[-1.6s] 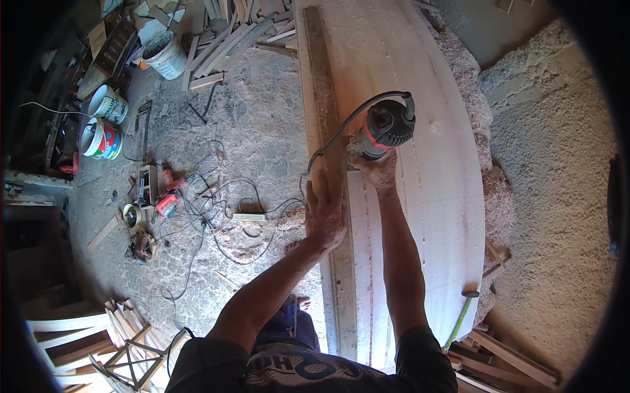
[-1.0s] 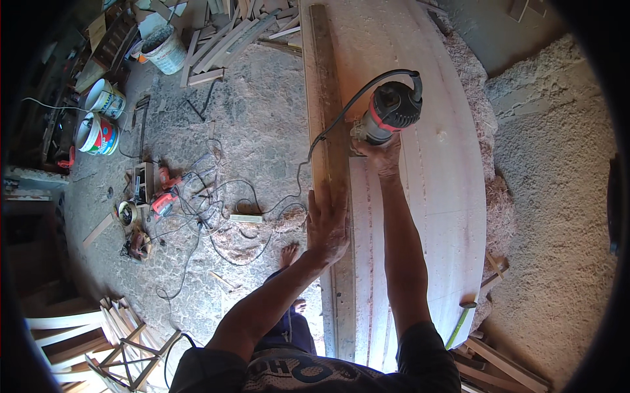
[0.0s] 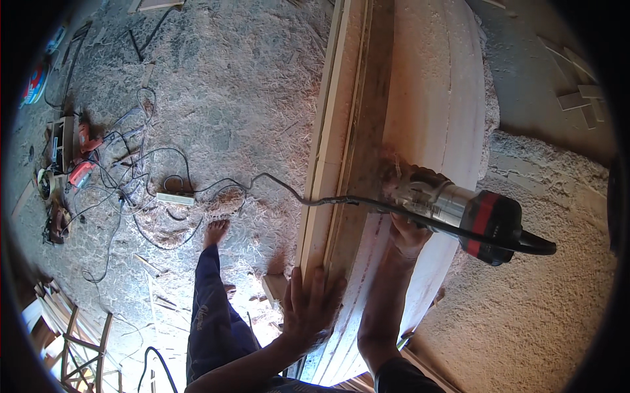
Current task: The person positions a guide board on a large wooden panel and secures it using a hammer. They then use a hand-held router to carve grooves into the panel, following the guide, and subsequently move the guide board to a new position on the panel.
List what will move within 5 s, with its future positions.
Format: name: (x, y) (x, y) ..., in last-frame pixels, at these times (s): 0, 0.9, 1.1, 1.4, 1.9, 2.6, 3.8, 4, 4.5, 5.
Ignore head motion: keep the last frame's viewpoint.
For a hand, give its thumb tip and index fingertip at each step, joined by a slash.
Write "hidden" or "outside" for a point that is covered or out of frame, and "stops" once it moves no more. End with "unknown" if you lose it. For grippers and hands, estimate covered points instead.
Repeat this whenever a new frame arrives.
red, black and silver hand-held router: (453, 211) (447, 246) (438, 250) (449, 244) (451, 226) (459, 217) (460, 215) (453, 226) (442, 257) (455, 216)
right hand: (394, 208)/(419, 173) (422, 236)/(423, 194) (418, 244)/(417, 200) (398, 231)/(422, 194) (394, 217)/(433, 183) (392, 207)/(437, 173) (392, 206)/(435, 167) (393, 217)/(432, 179) (381, 249)/(432, 212) (390, 212)/(429, 167)

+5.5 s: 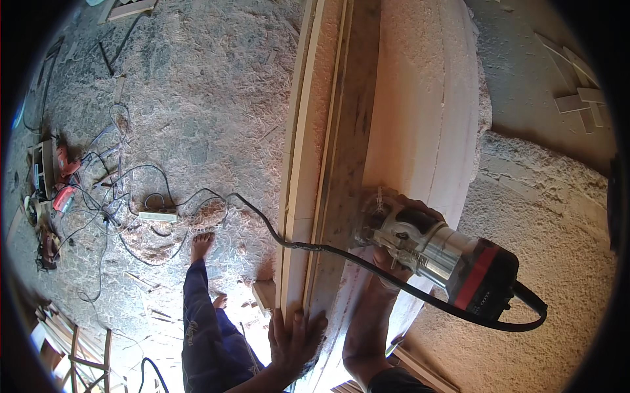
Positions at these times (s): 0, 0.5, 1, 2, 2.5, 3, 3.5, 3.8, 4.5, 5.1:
red, black and silver hand-held router: (445, 255) (447, 261) (420, 311) (331, 336) (338, 370) (328, 384) outside outside (371, 358) (377, 334)
long wooden guide board: (345, 187) (345, 187) (345, 187) (345, 187) (345, 187) (345, 187) (345, 187) (345, 187) (345, 187) (277, 287)
left hand: (320, 326)/(326, 317) (321, 326)/(328, 319) (319, 325)/(327, 314) (315, 299)/(320, 283) (306, 347)/(311, 342) (298, 371)/(301, 370) (294, 365)/(295, 360) outside (361, 387)/(371, 379) (318, 301)/(319, 289)
right hand: (370, 249)/(425, 204) (374, 251)/(426, 206) (354, 299)/(405, 261) (338, 337)/(323, 316) (314, 378)/(328, 364) (304, 390)/(318, 384) outside/(320, 386) outside (354, 372)/(367, 358) (365, 354)/(369, 336)

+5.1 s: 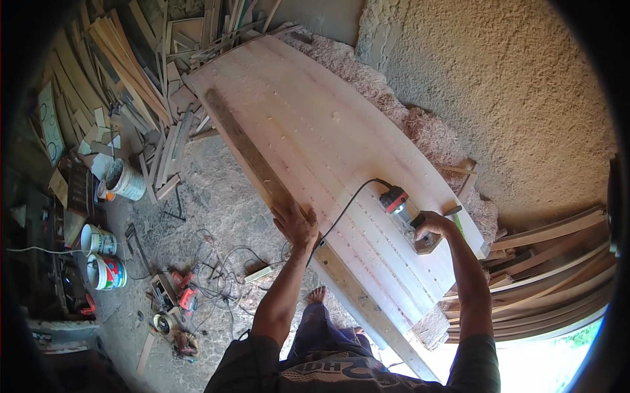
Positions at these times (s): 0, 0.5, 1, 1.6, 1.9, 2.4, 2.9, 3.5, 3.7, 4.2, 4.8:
long wooden guide board: (298, 228) (292, 228) (296, 240) (301, 249) (300, 252) (298, 251) (299, 256) (295, 258) (294, 258) (288, 256) (287, 258)
green-handled hammer: (457, 222) (457, 222) (457, 222) (457, 222) (457, 222) (457, 222) (457, 222) (466, 249) (448, 302) (401, 319) (397, 325)
left hand: (310, 210)/(287, 194) (306, 209)/(288, 196) (303, 206)/(281, 192) (302, 203)/(279, 187) (308, 203)/(283, 183) (298, 208)/(270, 195) (290, 211)/(272, 202) stops
right hand: (417, 239)/(413, 225) (419, 241)/(423, 208) (395, 341)/(409, 334) (385, 340)/(392, 331) (388, 345)/(395, 339) (391, 344)/(396, 344) (459, 259)/(469, 247) (459, 264)/(461, 262) (434, 321)/(436, 310) (399, 340)/(400, 322) (400, 341)/(399, 324)

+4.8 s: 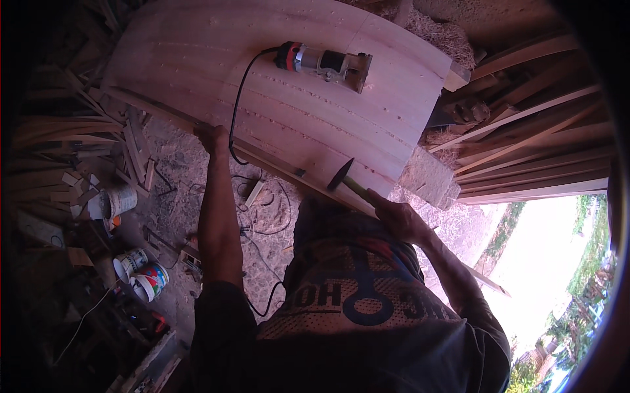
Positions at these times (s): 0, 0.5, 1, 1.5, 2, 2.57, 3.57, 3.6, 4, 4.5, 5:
long wooden guide board: (271, 164) (268, 164) (245, 153) (220, 137) (198, 128) (181, 124) (190, 128) (191, 129) (209, 129) (207, 126) (201, 131)
green-handled hammer: (358, 190) (357, 187) (351, 191) (372, 177) (164, 96) (157, 100) (159, 104) (159, 100) (201, 56) (205, 63) (205, 63)
left hand: (216, 128)/(200, 127) (216, 129)/(200, 129) (211, 123)/(191, 122) (183, 110)/(167, 111) (175, 112)/(164, 112) (163, 105)/(161, 117) (172, 107)/(158, 111) (174, 109)/(158, 112) (183, 110)/(162, 113) (190, 104)/(163, 111) (189, 113)/(160, 122)
right hand: (382, 209)/(374, 187) (381, 208)/(372, 185) (372, 223)/(367, 185) (379, 207)/(383, 178) (161, 112)/(165, 104) (156, 110)/(156, 112) (162, 111)/(161, 104) (165, 106)/(162, 98) (213, 72)/(204, 65) (298, 186)/(296, 145) (311, 188)/(311, 161)

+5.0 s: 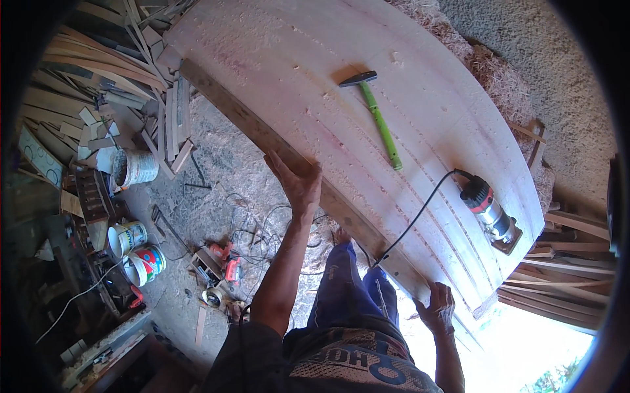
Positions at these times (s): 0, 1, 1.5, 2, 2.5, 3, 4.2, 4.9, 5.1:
long wooden guide board: (330, 198) (320, 203) (324, 205) (363, 250) (370, 261) (368, 259) (342, 229) (338, 218) (335, 207)
left hand: (320, 165)/(269, 150) (294, 173)/(279, 162) (293, 167)/(287, 164) (275, 153)/(275, 150) (275, 145)/(278, 143) (268, 146)/(274, 145) (280, 154)/(281, 152) (282, 150)/(281, 153) (287, 152)/(285, 154)
right hand: (417, 300)/(431, 281) (413, 308)/(424, 289) (409, 306)/(420, 289) (437, 314)/(450, 306) (435, 329)/(436, 324) (438, 327)/(438, 324) (441, 326)/(441, 327) (444, 326)/(445, 325) (470, 311)/(471, 308)

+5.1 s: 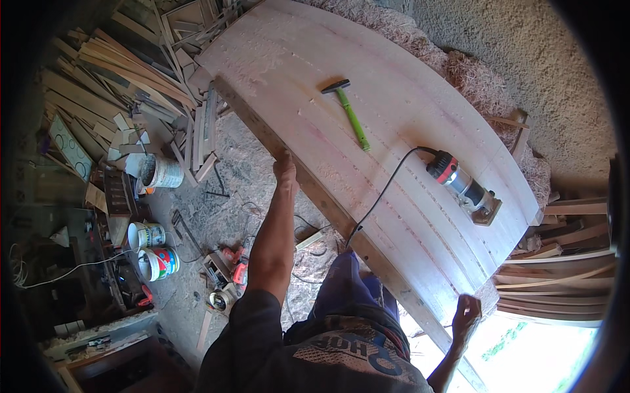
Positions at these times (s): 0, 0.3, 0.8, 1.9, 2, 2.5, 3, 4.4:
long wooden guide board: (324, 200) (308, 192) (309, 181) (309, 183) (312, 186) (334, 212) (366, 256) (369, 248)
green-handled hammer: (351, 115) (351, 115) (326, 101) (267, 134) (262, 133) (375, 185) (437, 263) (432, 305)
left hand: (282, 149)/(282, 154) (277, 152)/(281, 154) (293, 149)/(296, 157) (296, 150)/(295, 151) (296, 151)/(295, 151) (286, 151)/(288, 154) (368, 268)/(360, 263) (398, 271)/(398, 264)
right hand: (458, 296)/(460, 294) (366, 158)/(366, 144) (333, 117)/(333, 102) (286, 151)/(271, 128) (284, 152)/(270, 130) (379, 211)/(383, 194) (436, 280)/(440, 276) (442, 320)/(436, 305)

